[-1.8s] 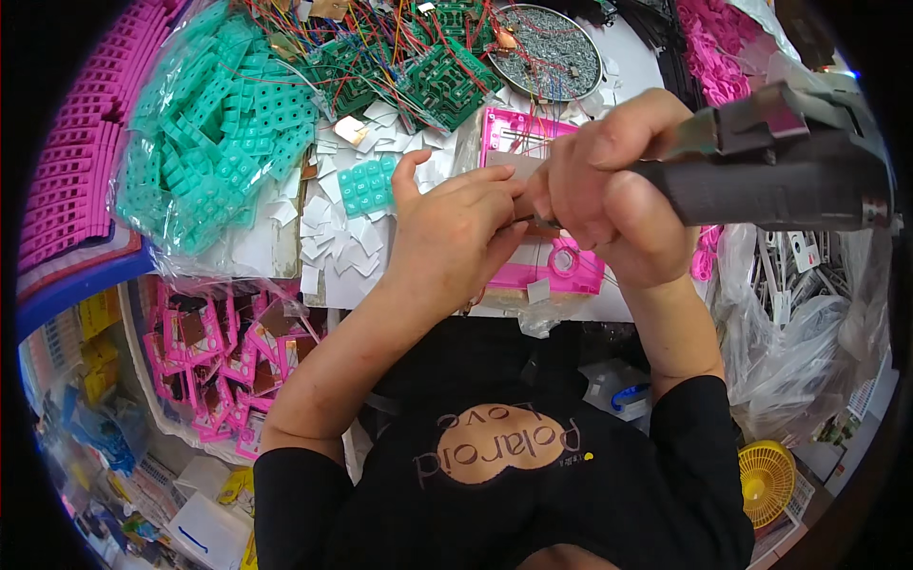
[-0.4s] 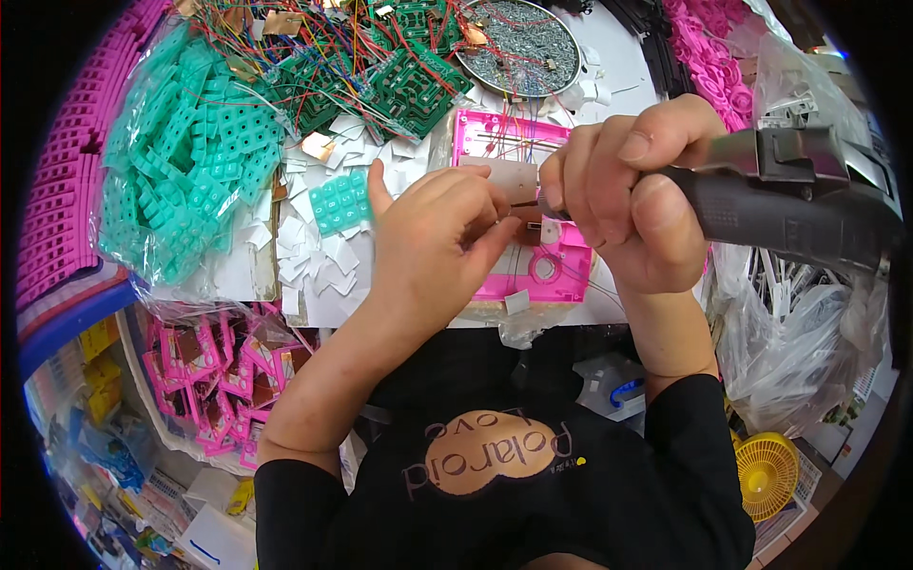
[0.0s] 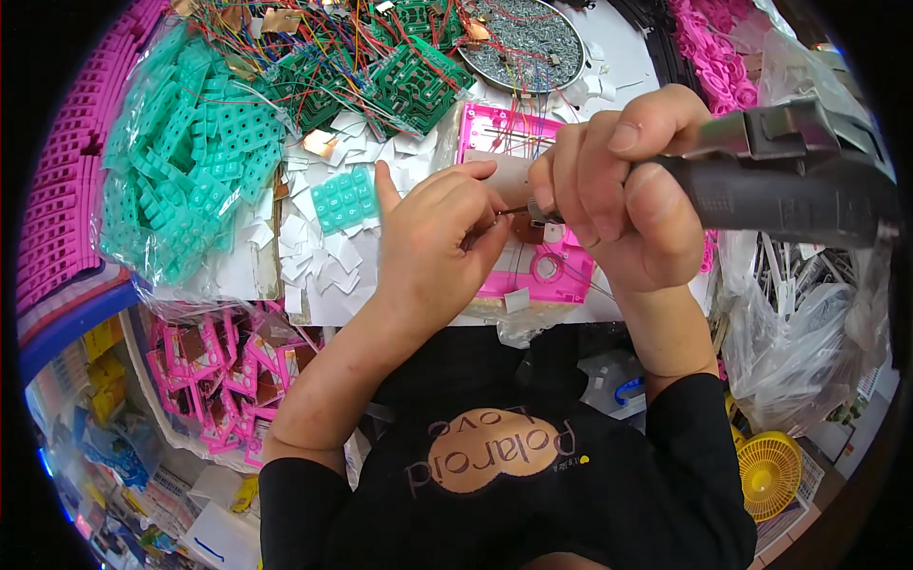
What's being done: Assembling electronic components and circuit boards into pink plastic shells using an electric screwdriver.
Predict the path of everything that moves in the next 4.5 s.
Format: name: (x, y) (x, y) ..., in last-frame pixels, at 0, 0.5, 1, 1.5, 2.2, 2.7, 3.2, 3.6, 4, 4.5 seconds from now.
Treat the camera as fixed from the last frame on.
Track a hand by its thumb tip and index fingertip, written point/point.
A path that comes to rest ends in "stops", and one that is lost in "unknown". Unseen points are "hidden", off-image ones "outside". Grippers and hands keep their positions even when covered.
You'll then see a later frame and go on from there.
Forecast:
dark grey electric screwdriver: (742, 188) (750, 179) (727, 192) (771, 237) (697, 121) (760, 222) (722, 238) (704, 261) (725, 61) (738, 83)
copper foil tab: (516, 299) (516, 299) (516, 299) (516, 299) (516, 299) (516, 299) (516, 299) (516, 299) (517, 290) (485, 253)
left hand: (498, 221)/(481, 230) (493, 226)/(491, 221) (501, 227)/(497, 220) (506, 236)/(498, 227) (413, 225)/(403, 233) (473, 226)/(475, 215) (471, 253)/(478, 228) (474, 257)/(480, 228) (500, 305)/(511, 280) (467, 257)/(478, 257)
right hand: (650, 185)/(616, 126) (648, 152)/(626, 101) (559, 153)/(585, 135) (742, 246)/(682, 146) (472, 119)/(505, 100) (699, 226)/(615, 110) (577, 244)/(580, 191) (490, 270)/(525, 214) (720, 100)/(758, 27) (509, 253)/(516, 246)

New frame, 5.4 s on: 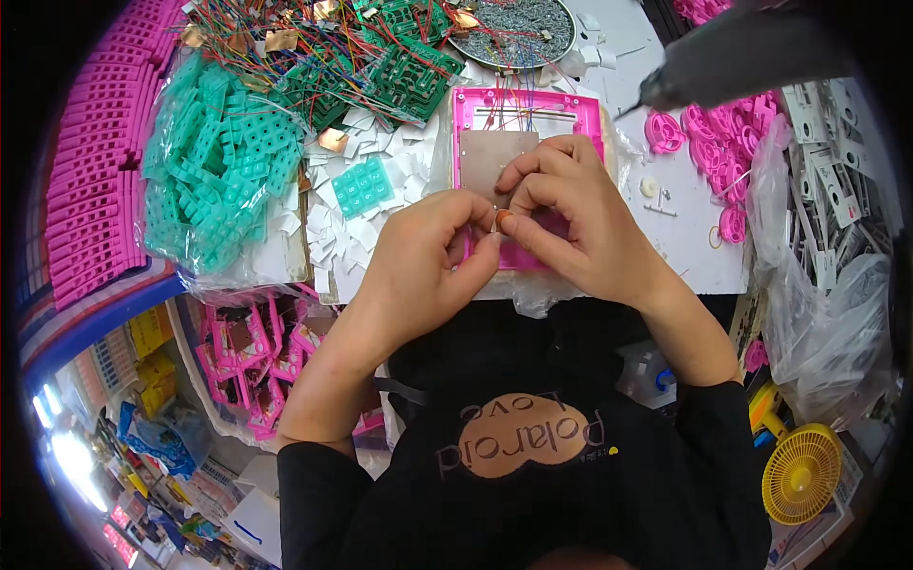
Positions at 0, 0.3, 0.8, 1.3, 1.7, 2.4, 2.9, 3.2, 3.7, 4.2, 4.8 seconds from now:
copper foil tab: (502, 219) (503, 222) (502, 226) (504, 225) (502, 227) (521, 230) (522, 249) (502, 228) (489, 223) (482, 225) (484, 228)
white backing paper square: hidden hidden hidden hidden hidden hidden (531, 233) (516, 224) (491, 209) (450, 148) (359, 175)
red wire with small component: hidden hidden hidden hidden hidden hidden (468, 285) (468, 285) (468, 285) (468, 285) (421, 241)
left hand: (493, 247)/(485, 230) (489, 236)/(486, 233) (487, 236)/(489, 234) (498, 240)/(493, 227) (480, 243)/(478, 230) (505, 237)/(505, 232) (535, 228)/(530, 228) (493, 208)/(500, 188) (483, 213)/(491, 189) (457, 156)/(446, 125) (441, 244)/(438, 247)
right hand: (514, 226)/(524, 216) (516, 230)/(521, 217) (514, 232)/(525, 224) (517, 232)/(528, 226) (515, 232)/(524, 221) (536, 241)/(542, 225) (537, 261)/(541, 245) (519, 240)/(523, 231) (502, 249)/(504, 241) (515, 257)/(488, 226) (514, 279)/(493, 239)

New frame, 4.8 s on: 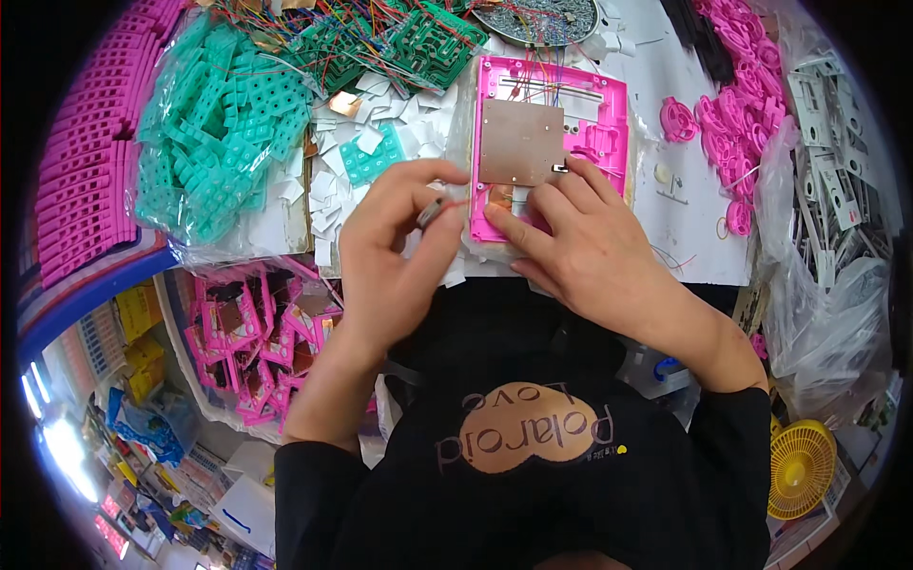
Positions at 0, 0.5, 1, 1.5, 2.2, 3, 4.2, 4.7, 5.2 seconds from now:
coloured wires with white connector: (539, 83) (539, 83) (539, 83) (539, 83) (539, 83) (538, 79) (564, 76) (544, 84) (568, 90)
red wire with small component: (435, 209) (571, 204) (551, 211) (548, 218) (586, 244) (548, 224) stops
left hand: (457, 213)/(453, 216) (552, 217)/(558, 207) (467, 241)/(483, 188) (476, 245)/(481, 211) (547, 296)/(584, 243) (528, 109)/(523, 82) (544, 85)/(538, 78) (534, 81)/(531, 69) (543, 92)/(543, 80)
right hand: (527, 256)/(507, 213) (597, 206)/(592, 175) (594, 211)/(594, 195) (603, 270)/(592, 254) (601, 250)/(602, 240) (550, 94)/(561, 88) (573, 81)/(575, 84) (546, 174)/(528, 147) (580, 103)/(586, 87)

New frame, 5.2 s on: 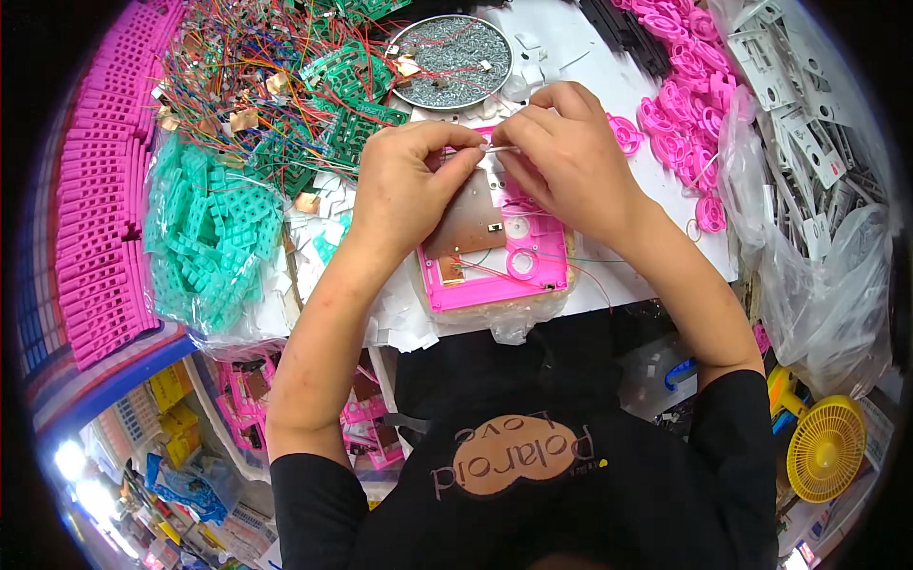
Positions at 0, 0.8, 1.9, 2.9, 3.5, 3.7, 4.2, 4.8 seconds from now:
coloured wires with white connector: (491, 148) (482, 161) (506, 170) hidden hidden hidden (452, 178) (471, 164)
left hand: (474, 153)/(473, 139) (480, 158)/(473, 150) (491, 171)/(485, 160) (506, 171)/(505, 156) (502, 173)/(504, 166) (497, 160)/(506, 146) (450, 223)/(440, 204) (460, 179)/(451, 166)
right hand: (510, 154)/(510, 138) (523, 228)/(525, 223) (539, 185)/(522, 171) (532, 218)/(521, 198) (521, 220)/(499, 185) (520, 221)/(503, 180) (521, 230)/(506, 195) (482, 167)/(483, 151)

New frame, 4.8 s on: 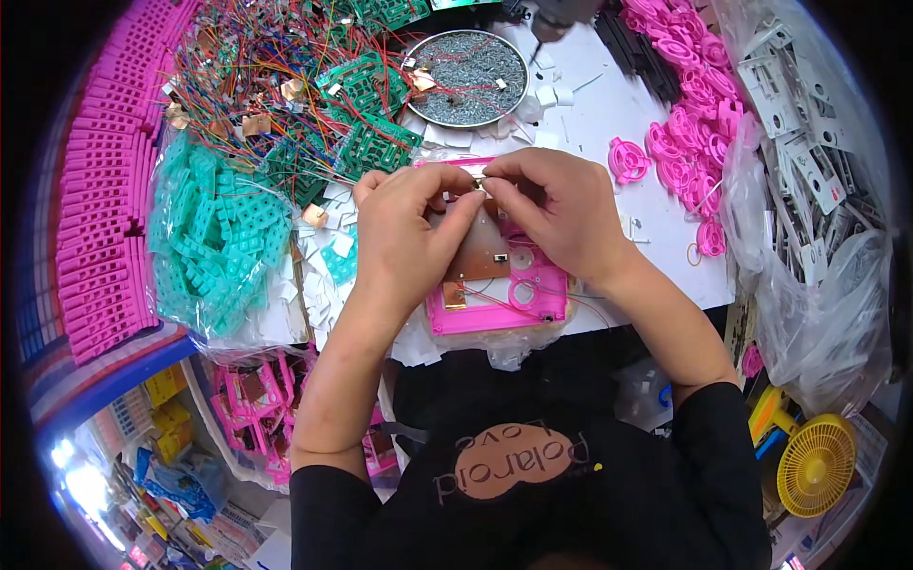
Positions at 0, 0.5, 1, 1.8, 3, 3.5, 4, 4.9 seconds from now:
dark grey electric screwdriver: (564, 11) (564, 11) (564, 11) (564, 11) (564, 11) (564, 11) (600, 14) (665, 26)
black plastic motor module: hidden hidden (609, 17) (498, 227) (479, 243) (465, 251) (484, 238) (484, 238)
coloured wires with white connector: (481, 185) (478, 207) (471, 222) (471, 207) (466, 208) (473, 212) (465, 202) (446, 202)
left hand: (469, 199)/(461, 185) (469, 211)/(461, 203) (458, 229)/(462, 221) (449, 220)/(452, 204) (445, 258)/(455, 239) (464, 224)/(454, 218) (448, 175)/(442, 167) (495, 67)/(478, 63)
right hand: (492, 189)/(493, 173) (546, 201)/(530, 150) (608, 34)/(617, 26) (531, 254)/(541, 196) (514, 263)/(493, 224) (505, 264)/(483, 223) (537, 235)/(512, 167) outside

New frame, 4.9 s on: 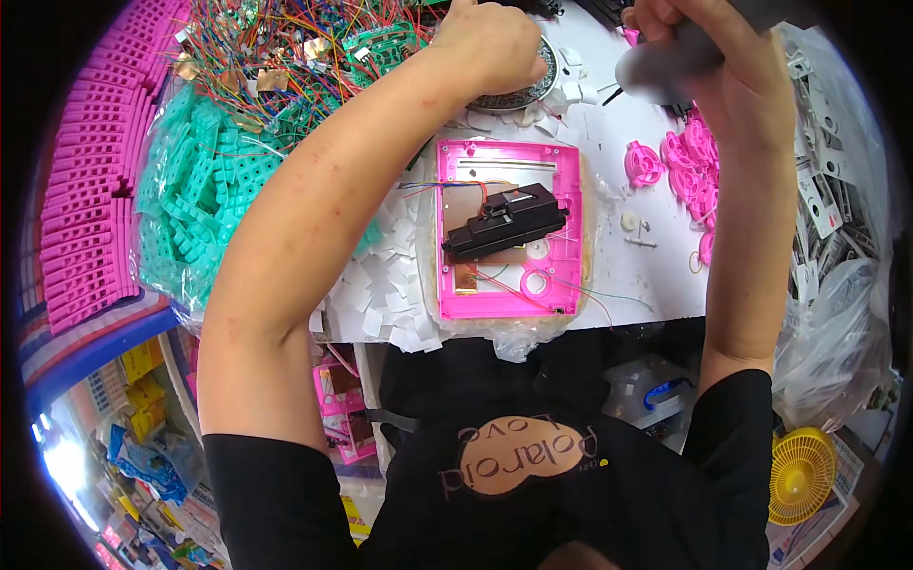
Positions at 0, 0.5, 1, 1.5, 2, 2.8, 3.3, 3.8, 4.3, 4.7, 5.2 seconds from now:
dark grey electric screwdriver: (706, 46) (739, 49) (802, 256) (791, 258) (746, 169) (731, 205) outside outside outside (734, 72) (752, 36)
black plastic motor module: (505, 224) (505, 224) (505, 224) (505, 224) (508, 230) (494, 240) (510, 179) (499, 164) (515, 165) (499, 164) (499, 164)
left hand: (525, 57)/(507, 51) (598, 77)/(596, 47) (509, 268)/(502, 265) (514, 275)/(511, 253) (489, 264)/(482, 217) (493, 267)/(484, 224) (506, 248)/(455, 168) (500, 243)/(478, 158) (503, 221)/(495, 163) (515, 52)/(513, 43) (526, 42)/(519, 48)
right hand: outside (685, 26)/outside (734, 375)/(735, 216) (672, 305)/(658, 161) (565, 177)/(563, 99) (491, 252)/(502, 171) (540, 203)/(528, 156) (523, 146)/(555, 114) (547, 197)/(523, 143) (631, 114)/outside (675, 55)/outside

